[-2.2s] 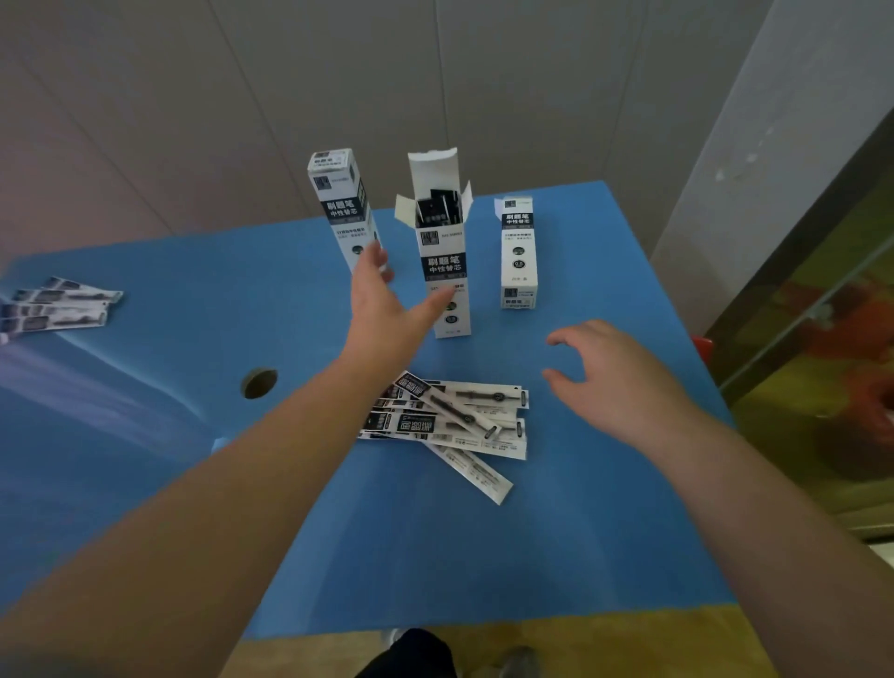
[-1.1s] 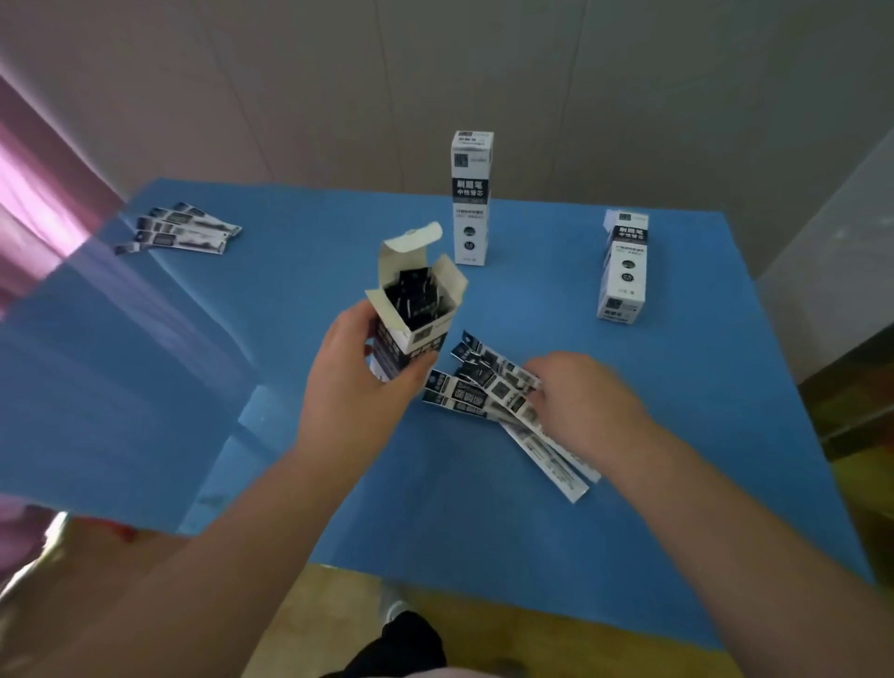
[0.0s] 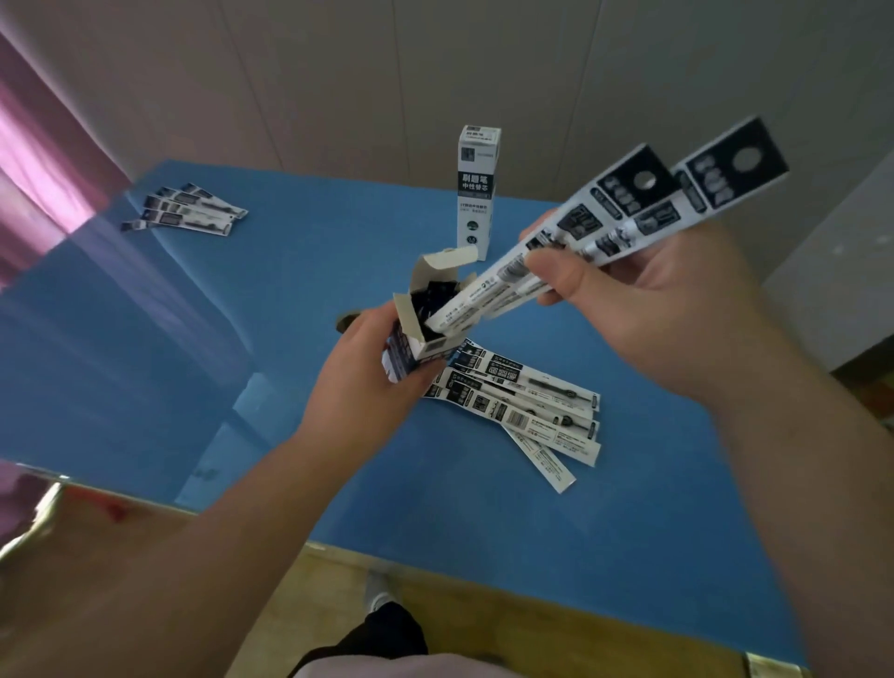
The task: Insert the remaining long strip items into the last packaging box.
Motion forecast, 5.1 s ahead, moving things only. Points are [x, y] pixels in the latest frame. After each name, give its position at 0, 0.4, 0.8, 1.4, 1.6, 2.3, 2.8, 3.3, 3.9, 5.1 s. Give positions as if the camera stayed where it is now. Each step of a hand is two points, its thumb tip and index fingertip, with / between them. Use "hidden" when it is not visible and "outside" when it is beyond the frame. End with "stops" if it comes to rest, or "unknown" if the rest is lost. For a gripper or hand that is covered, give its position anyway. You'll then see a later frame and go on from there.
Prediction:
white and black pen refill box: [422, 338] [431, 339] [427, 340] [427, 341] [432, 347] [449, 313] [459, 353] [459, 361] [452, 359] [552, 216]
pair of long pen refill packets: [601, 235] [572, 218] [502, 286] [469, 308] [459, 322] hidden hidden hidden hidden hidden
left hand: [440, 361]/[432, 313] [449, 363]/[438, 311] [450, 363]/[447, 319] [448, 365]/[441, 319] [453, 371]/[445, 331] [452, 348]/[427, 267] [462, 367]/[446, 291] [445, 335]/[451, 297] [438, 340]/[443, 315] [538, 239]/[549, 202]
right hand: [536, 247]/[534, 253] [512, 250]/[508, 263] [459, 327]/[455, 319] [447, 319]/[455, 322] [463, 326]/[456, 342] [481, 322]/[495, 272] [483, 319]/[468, 288] [492, 315]/[499, 303] [478, 321]/[466, 317] [559, 239]/[554, 212]

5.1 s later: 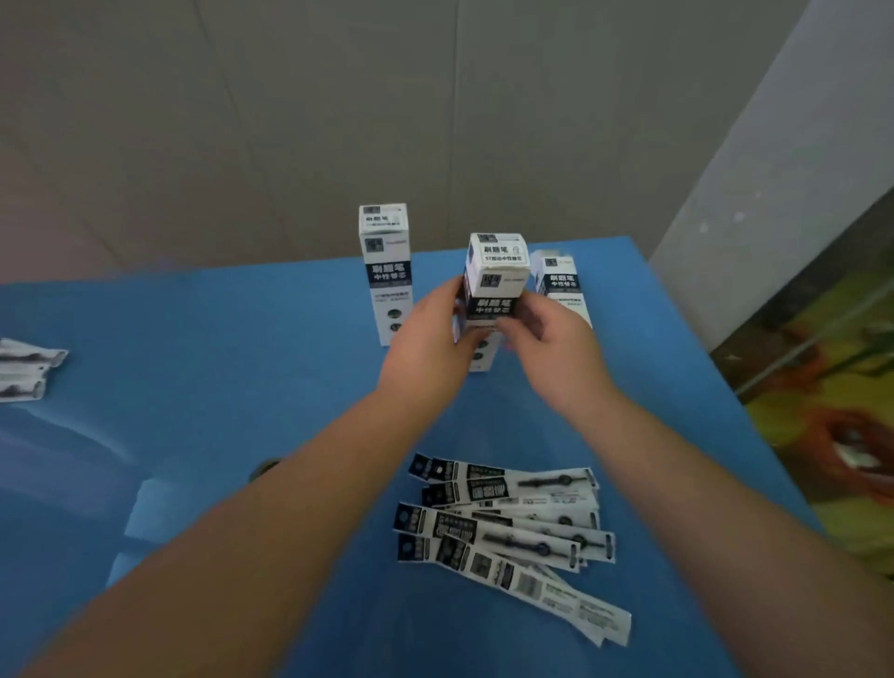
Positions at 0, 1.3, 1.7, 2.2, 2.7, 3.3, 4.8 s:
white and black pen refill box: [562, 291] [562, 291] [563, 313] [619, 380] [459, 501] [357, 529] [343, 528]
long pen refill packet: hidden hidden hidden hidden [534, 493] [482, 490] [356, 498]
left hand: [480, 323]/[482, 279] [616, 340]/[554, 307] [591, 324]/[556, 308] [672, 408]/[619, 349] [510, 540]/[460, 508] [387, 558]/[335, 556] [378, 556]/[317, 546]
right hand: [505, 320]/[490, 291] [717, 382]/[714, 351] [748, 387]/[744, 348] [722, 384]/[714, 344] [582, 453]/[569, 409] [523, 498]/[527, 507] [381, 584]/[369, 476]

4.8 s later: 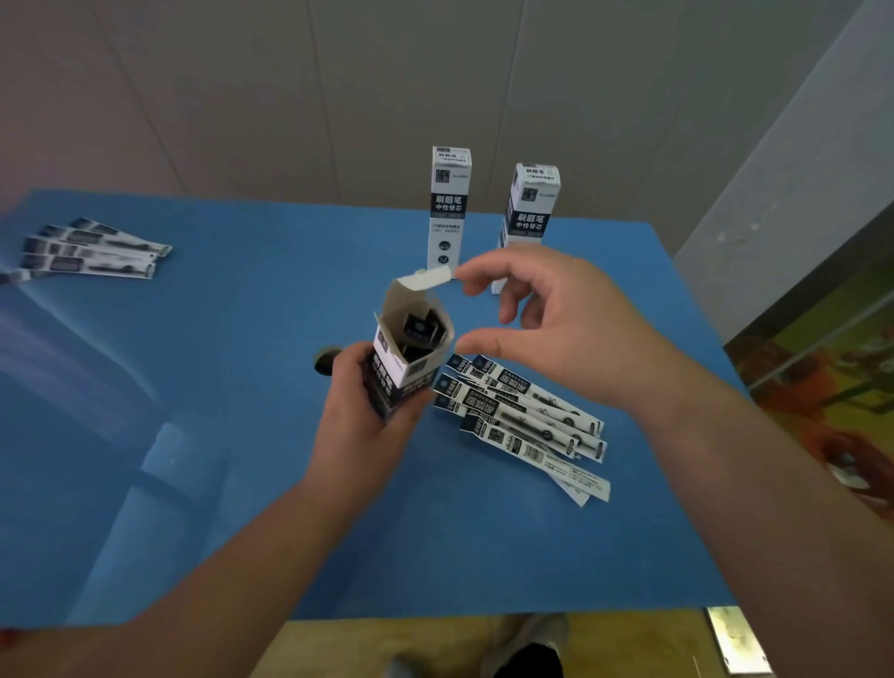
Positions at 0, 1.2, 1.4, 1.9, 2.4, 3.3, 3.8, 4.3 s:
long pen refill packet: [538, 396] [525, 357] [591, 314] [607, 242] hidden hidden hidden hidden
long pen refill packet: hidden [518, 416] [518, 416] [518, 416] [518, 416] [507, 410] [515, 381] [585, 311]
right hand: [455, 337]/[453, 275] [531, 380]/[561, 402] [527, 352]/[531, 350] [486, 283]/[484, 277] [434, 319]/[445, 287] [518, 416]/[526, 414] [527, 396]/[552, 417] [544, 318]/[541, 326]

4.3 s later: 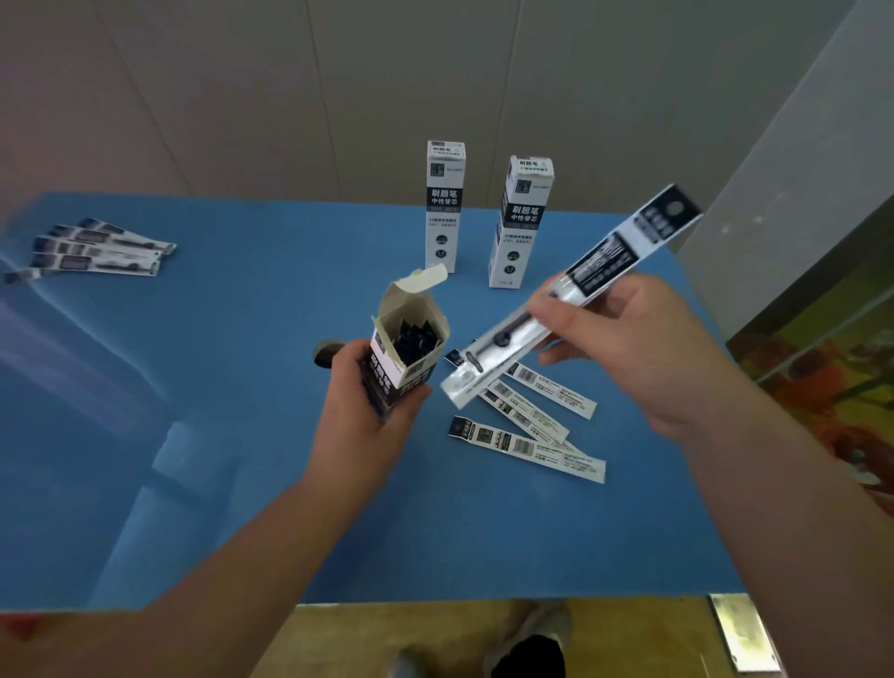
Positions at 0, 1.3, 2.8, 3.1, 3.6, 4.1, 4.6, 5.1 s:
small bunch of long pen refill packets: [538, 398] [538, 398] [516, 389] [515, 388] [517, 372] [575, 264] [472, 259] [414, 336]
right hand: [531, 304]/[528, 312] [483, 305]/[481, 298] [541, 392]/[538, 396] [519, 409]/[536, 406] [540, 395]/[546, 400] [521, 306]/[509, 293] [439, 291]/[427, 277] [423, 331]/[414, 291]

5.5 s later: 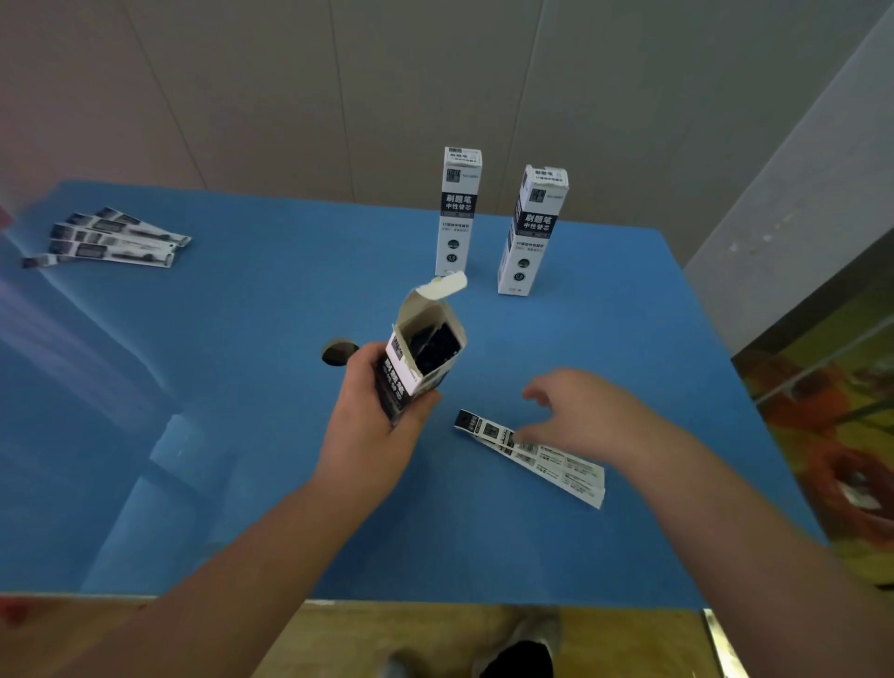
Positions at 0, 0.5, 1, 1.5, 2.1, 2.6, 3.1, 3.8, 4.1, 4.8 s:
white and black pen refill box: [413, 365] [421, 370] [419, 369] [422, 374] [417, 369] [415, 368] [410, 365] [409, 366] [417, 368] [516, 348]
pair of long pen refill packets: [532, 454] [538, 461] [554, 366] [561, 251] [488, 269] [512, 209] [475, 233] [460, 256] [438, 306] hidden
left hand: [432, 395]/[408, 351] [439, 397]/[415, 353] [435, 396]/[413, 356] [437, 400]/[413, 358] [434, 399]/[411, 356] [432, 396]/[408, 354] [431, 394]/[404, 348] [430, 392]/[407, 343] [435, 394]/[416, 349] [533, 378]/[513, 330]
right hand: [514, 437]/[524, 399] [544, 452]/[543, 457] [529, 385]/[527, 360] [512, 274]/[509, 246] [452, 302]/[443, 281] [475, 247]/[467, 230] [442, 278]/[430, 259] [436, 292]/[423, 271] [415, 337]/[409, 302] [543, 288]/[538, 276]

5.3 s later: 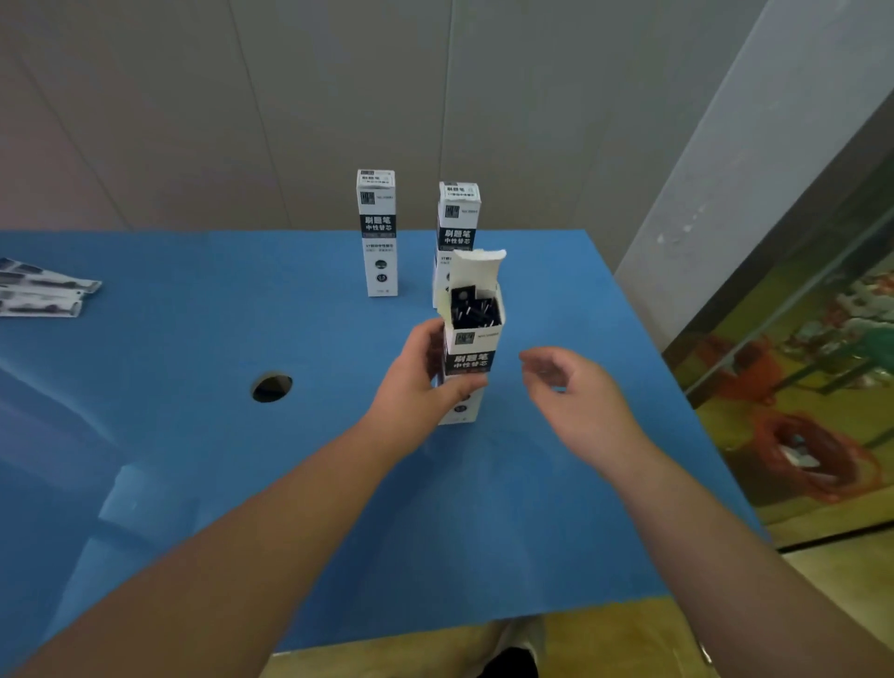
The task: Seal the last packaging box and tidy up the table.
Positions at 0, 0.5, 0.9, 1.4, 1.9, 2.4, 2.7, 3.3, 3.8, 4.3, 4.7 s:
stack of long pen refill packets: [42, 289] [42, 289] [42, 289] [42, 289] [42, 289] [42, 289] [61, 294] [38, 284] [117, 346] [260, 438] [462, 485]
left hand: [482, 384]/[455, 337] [373, 439]/[349, 374] [267, 483]/[247, 409] [36, 521]/[11, 444] outside [8, 340]/[29, 264] [12, 299]/[51, 277] [17, 306]/outside [124, 363]/[95, 370] [298, 451]/[292, 439] [470, 504]/[467, 492]
right hand: [527, 375]/[517, 358] [476, 439]/[474, 408] [394, 439]/[395, 389] [224, 452]/[228, 409] [41, 378]/[67, 339] [57, 348]/[80, 316] [91, 348]/[114, 316] [111, 337]/[133, 308] [210, 416]/[231, 380] [384, 489]/[397, 446] [587, 462]/[586, 430]

